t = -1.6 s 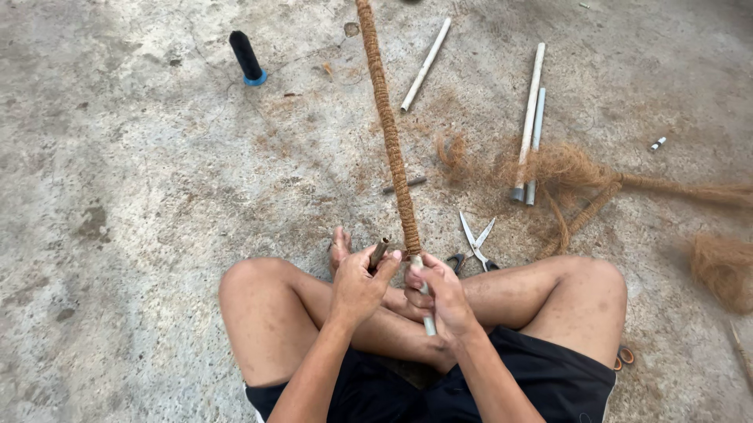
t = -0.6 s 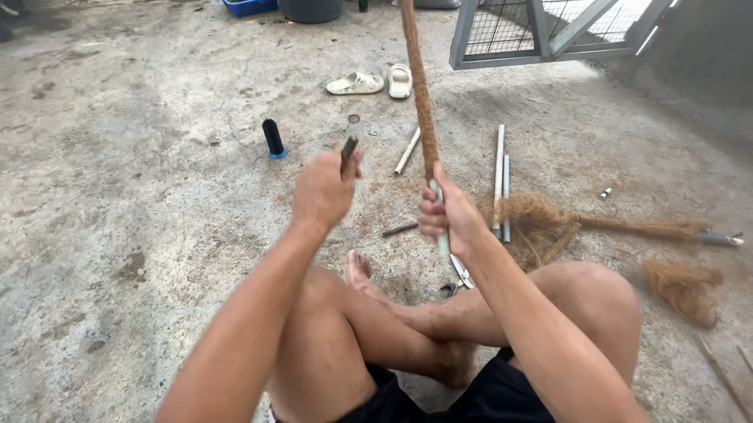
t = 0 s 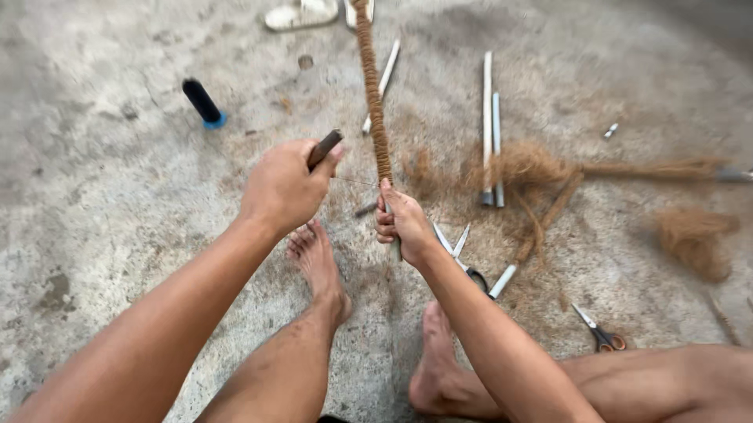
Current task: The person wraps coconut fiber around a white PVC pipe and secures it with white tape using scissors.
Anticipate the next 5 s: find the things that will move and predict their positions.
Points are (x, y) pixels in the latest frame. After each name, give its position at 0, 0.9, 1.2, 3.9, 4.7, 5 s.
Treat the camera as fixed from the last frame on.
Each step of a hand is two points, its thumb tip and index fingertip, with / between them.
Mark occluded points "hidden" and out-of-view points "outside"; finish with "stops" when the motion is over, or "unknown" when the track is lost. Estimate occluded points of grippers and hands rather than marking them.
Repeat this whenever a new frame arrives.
coconut-fiber-wrapped PVC pipe: (376, 123) (322, 158) stops
short dark stick with thread: (322, 149) (331, 169) (332, 168) hidden hidden (314, 169)
small black-and-orange scissors: (599, 333) (599, 333) (599, 333) hidden hidden (377, 192)
large black-handled steel scissors: (456, 257) (437, 246) (436, 243) hidden hidden hidden
left hand: (339, 151)/(322, 183) (342, 172)/(333, 191) (343, 172)/(334, 190) unknown
right hand: (387, 186)/(385, 208) (423, 256)/(453, 263) (429, 265)/(450, 243) unknown

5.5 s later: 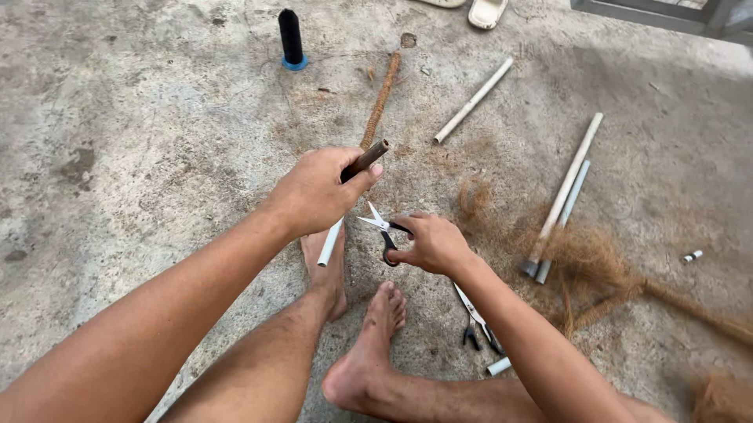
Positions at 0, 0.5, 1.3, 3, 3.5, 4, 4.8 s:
coconut-fiber-wrapped PVC pipe: (371, 132) (371, 132) (371, 132) hidden hidden (392, 134) (356, 148)
short dark stick with thread: (364, 161) (378, 175) (188, 324) hidden hidden (289, 264) (289, 264)
small black-and-orange scissors: (387, 230) (384, 231) (506, 232) hidden hidden hidden (350, 238)
left hand: (380, 171)/(358, 189) (381, 187)/(361, 207) (199, 344)/(189, 345) (406, 233)/(414, 214) unknown
right hand: (390, 257)/(393, 220) (383, 247)/(390, 236) (485, 243)/(495, 245) (350, 278)/(367, 253) unknown

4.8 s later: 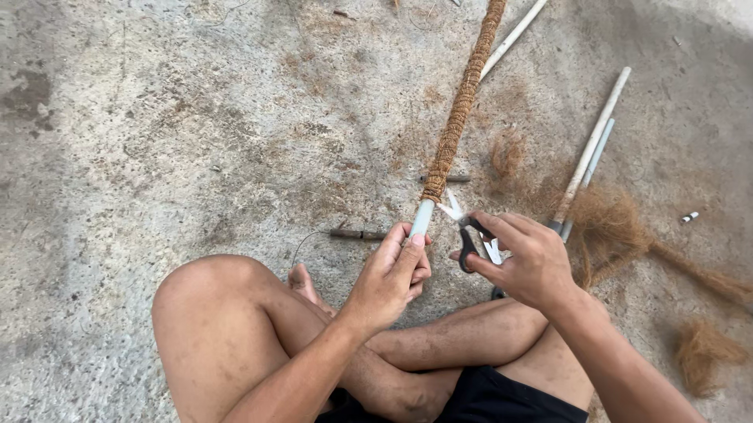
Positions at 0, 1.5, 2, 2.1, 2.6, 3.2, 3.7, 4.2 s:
coconut-fiber-wrapped PVC pipe: (461, 108) (509, 124) (498, 127) (502, 126) (500, 126) (503, 127) (503, 127) (520, 130)
small black-and-orange scissors: (464, 224) (474, 235) (481, 238) (478, 233) (489, 233) (478, 233) stops
left hand: (419, 236)/(431, 246) (442, 261)/(435, 259) (443, 259)/(433, 251) stops
right hand: (469, 259)/(476, 213) (479, 271)/(488, 218) (487, 275)/(493, 224) (485, 272)/(489, 217) (496, 266)/(501, 223) (484, 266)/(487, 226) stops

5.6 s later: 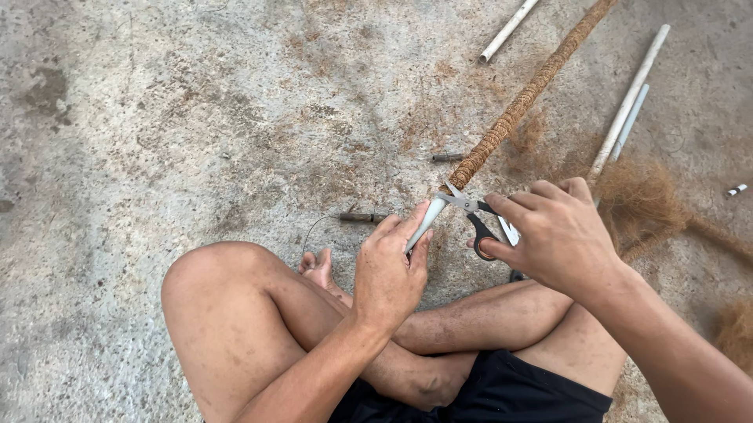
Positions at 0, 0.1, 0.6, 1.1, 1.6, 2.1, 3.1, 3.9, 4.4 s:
coconut-fiber-wrapped PVC pipe: (524, 100) (523, 100) (521, 100) (547, 109) (558, 108) (561, 117) (555, 150) (569, 127) (567, 125)
small black-and-orange scissors: (475, 209) (475, 207) (471, 212) (502, 207) (508, 194) (505, 206) (505, 215) stops
left hand: (430, 233)/(426, 200) (429, 233)/(426, 200) (429, 231)/(425, 199) (428, 234)/(433, 202) (418, 242)/(439, 208) (407, 243)/(444, 209) (405, 242)/(445, 217) (427, 244)/(440, 217) (431, 245)/(439, 216)
right hand: (480, 247)/(492, 199) (486, 243)/(493, 201) (480, 250)/(490, 200) (498, 248)/(515, 200) (509, 227)/(511, 195) (507, 248)/(519, 196) (518, 248)/(519, 213) (510, 256)/(525, 208) (510, 252)/(525, 209)

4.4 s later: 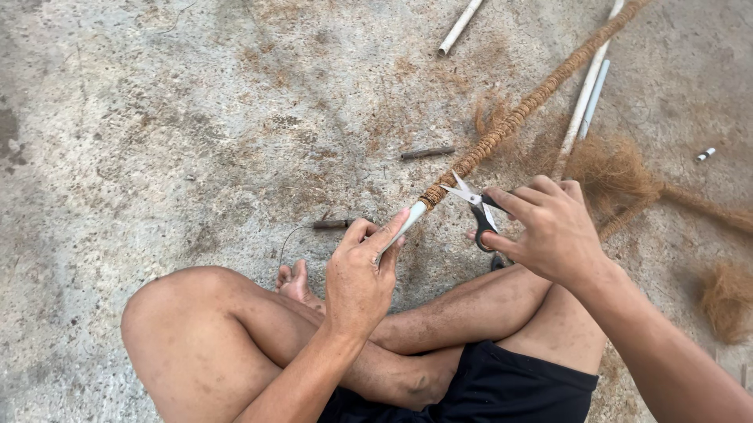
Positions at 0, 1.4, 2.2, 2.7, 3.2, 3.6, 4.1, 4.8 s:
coconut-fiber-wrapped PVC pipe: (522, 110) (522, 115) (486, 113) (493, 108) (504, 109) (510, 115) (530, 124) (533, 136)
small black-and-orange scissors: (479, 203) (466, 210) (460, 208) (471, 198) (479, 196) (479, 192) (490, 191) (505, 203)
left hand: (403, 243)/(408, 213) (404, 240)/(408, 213) (403, 238)/(396, 205) (404, 241)/(397, 208) (399, 242)/(399, 209) (394, 244)/(403, 214) (384, 249)/(413, 214) (379, 249)/(415, 218)
right hand: (484, 240)/(495, 197) (478, 243)/(478, 201) (467, 242)/(472, 204) (474, 233)/(486, 191) (480, 232)/(494, 188) (489, 224)/(491, 190) (494, 223)/(499, 185) (520, 242)/(530, 201)

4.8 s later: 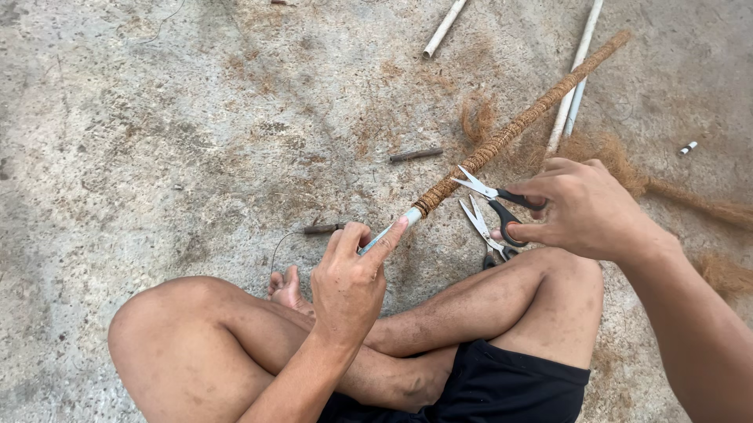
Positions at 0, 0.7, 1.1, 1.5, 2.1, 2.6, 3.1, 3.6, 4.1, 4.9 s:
coconut-fiber-wrapped PVC pipe: (515, 128) (514, 138) (515, 146) (515, 154) (565, 150) (573, 138) (522, 120) (509, 119) stops
small black-and-orange scissors: (495, 197) (481, 200) (496, 198) (489, 200) (523, 185) (559, 175) (487, 215) (490, 217) (479, 213) (481, 218)
left hand: (371, 251)/(404, 218) (371, 250)/(404, 220) (374, 248)/(409, 224) (377, 247)/(410, 225) (386, 249)/(423, 235) (423, 269)/(420, 292) (417, 269)/(415, 292) (415, 263)/(411, 284) (414, 261)/(411, 286) (419, 263)/(408, 270)
right hand: (513, 235)/(520, 193) (497, 230)/(495, 198) (504, 240)/(513, 196) (507, 229)/(509, 198) (522, 183)/(516, 193) (525, 189)/(529, 187) (487, 248)/(506, 201) (502, 250)/(506, 204) (487, 239)/(490, 200) (493, 253)/(486, 200)

